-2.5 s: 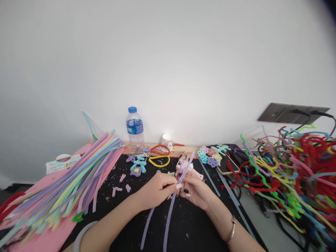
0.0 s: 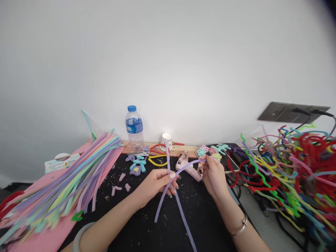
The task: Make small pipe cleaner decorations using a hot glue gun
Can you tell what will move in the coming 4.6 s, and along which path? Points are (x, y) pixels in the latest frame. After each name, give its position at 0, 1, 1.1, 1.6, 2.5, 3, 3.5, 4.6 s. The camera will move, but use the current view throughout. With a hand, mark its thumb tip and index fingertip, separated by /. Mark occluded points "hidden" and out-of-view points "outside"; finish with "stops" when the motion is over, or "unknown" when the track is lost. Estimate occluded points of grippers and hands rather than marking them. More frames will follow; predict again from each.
pair of purple pipe cleaners: (172, 179) (168, 175) (168, 175) (169, 178) (160, 180) (160, 179) (154, 174) (157, 170)
pair of translucent glue sticks: (212, 181) (212, 181) (212, 181) (212, 181) (212, 181) (213, 180) (221, 146) (164, 177)
left hand: (176, 174)/(179, 180) (171, 171)/(171, 170) (172, 171)/(170, 171) (174, 173)/(175, 177) (168, 166)/(169, 172) (168, 166)/(168, 172) (158, 157)/(158, 164) (163, 161)/(167, 166)
right hand: (206, 154)/(202, 159) (172, 179)/(172, 174) (172, 180)/(172, 174) (178, 169)/(175, 171) (214, 177)/(215, 175) (213, 174)/(211, 176) (209, 151)/(206, 154) (162, 190)/(163, 202)

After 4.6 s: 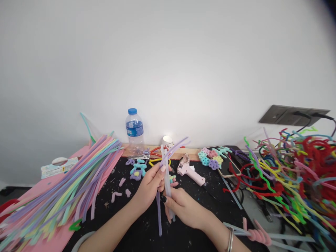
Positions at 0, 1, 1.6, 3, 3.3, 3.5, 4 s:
pair of purple pipe cleaners: (160, 175) (168, 178) (168, 180) (149, 176) (155, 173) (161, 183) (162, 185)
pair of translucent glue sticks: (167, 183) (174, 183) (174, 185) (185, 175) (184, 174) stops
left hand: (165, 166)/(170, 171) (176, 178)/(178, 185) (177, 182)/(174, 192) (158, 158)/(154, 144) (171, 169)/(175, 164) (182, 177)/(178, 186) (185, 177)/(183, 185)
right hand: (164, 196)/(166, 209) (171, 187)/(173, 203) (171, 190)/(174, 205) (192, 160)/(200, 171) (186, 166)/(189, 175) (181, 169)/(179, 175) (179, 166)/(185, 174)

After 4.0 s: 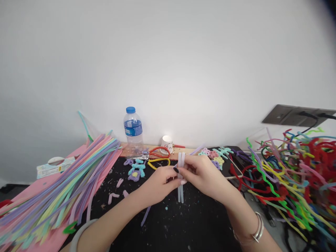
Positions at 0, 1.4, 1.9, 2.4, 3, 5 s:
pair of purple pipe cleaners: (160, 188) (163, 193) (159, 186) (161, 187) (163, 184) (153, 192)
pair of translucent glue sticks: (181, 178) (173, 198) (167, 189) (167, 190) (166, 188) hidden
left hand: (185, 179)/(182, 188) (183, 188)/(178, 199) (177, 172)/(170, 182) stops
right hand: (179, 168)/(185, 176) (183, 178)/(183, 188) (190, 172)/(185, 170) (188, 167)/(187, 169) (194, 169)/(195, 174) (184, 174)/(183, 177)

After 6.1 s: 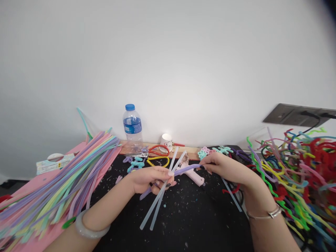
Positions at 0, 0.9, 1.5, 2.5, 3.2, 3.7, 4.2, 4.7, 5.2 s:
pair of purple pipe cleaners: (181, 172) (212, 194) (204, 180) (201, 170) (204, 165) (205, 165) (205, 165) (204, 165) (200, 170)
pair of translucent glue sticks: hidden (167, 200) (164, 177) (168, 170) (164, 167) (164, 166) (163, 166) (163, 164) (179, 172)
right hand: (205, 167)/(205, 175) (178, 180)/(175, 187) (192, 148)/(185, 152) (188, 149)/(180, 155) (189, 149)/(193, 165) (190, 150)/(189, 165) (190, 149)/(194, 165) (188, 151)/(192, 167) (191, 166)/(199, 178)

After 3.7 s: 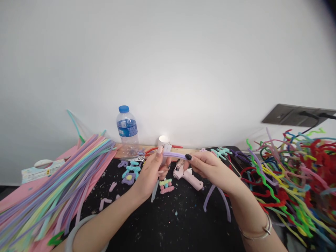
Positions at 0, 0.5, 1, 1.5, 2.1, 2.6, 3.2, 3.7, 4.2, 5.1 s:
pair of purple pipe cleaners: (204, 172) (203, 171) (203, 172) (198, 178) (191, 179) (188, 161) (183, 164) (182, 188) (178, 168) (175, 178)
pair of translucent glue sticks: (160, 174) (159, 173) (159, 171) (175, 180) (178, 192) (157, 185) (158, 184) (181, 202) (150, 195) hidden
left hand: (162, 146)/(169, 165) (161, 148)/(171, 166) (162, 149)/(170, 169) (179, 169)/(171, 194) (188, 184)/(184, 208) (176, 157)/(180, 166) (177, 158)/(170, 177) (184, 196)/(171, 213) (179, 165)/(176, 180) unknown
right hand: (188, 155)/(187, 172) (188, 154)/(192, 171) (186, 156)/(190, 174) (189, 173)/(197, 186) (191, 171)/(198, 184) (195, 154)/(196, 165) (186, 158)/(191, 169) (185, 176)/(190, 187) (187, 167)/(183, 179) (181, 173)/(181, 183)

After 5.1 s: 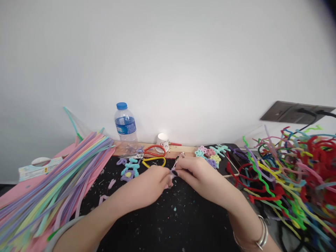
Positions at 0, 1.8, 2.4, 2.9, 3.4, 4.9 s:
pair of purple pipe cleaners: (173, 174) (177, 188) (177, 192) (170, 168) (177, 163) (169, 173)
pair of translucent glue sticks: hidden hidden (170, 193) (160, 187) (150, 182) hidden
right hand: (179, 170)/(179, 180) (178, 178)/(183, 186) (182, 182)/(187, 193) (178, 168)/(177, 174) (183, 166)/(189, 178) (172, 177)/(172, 182)

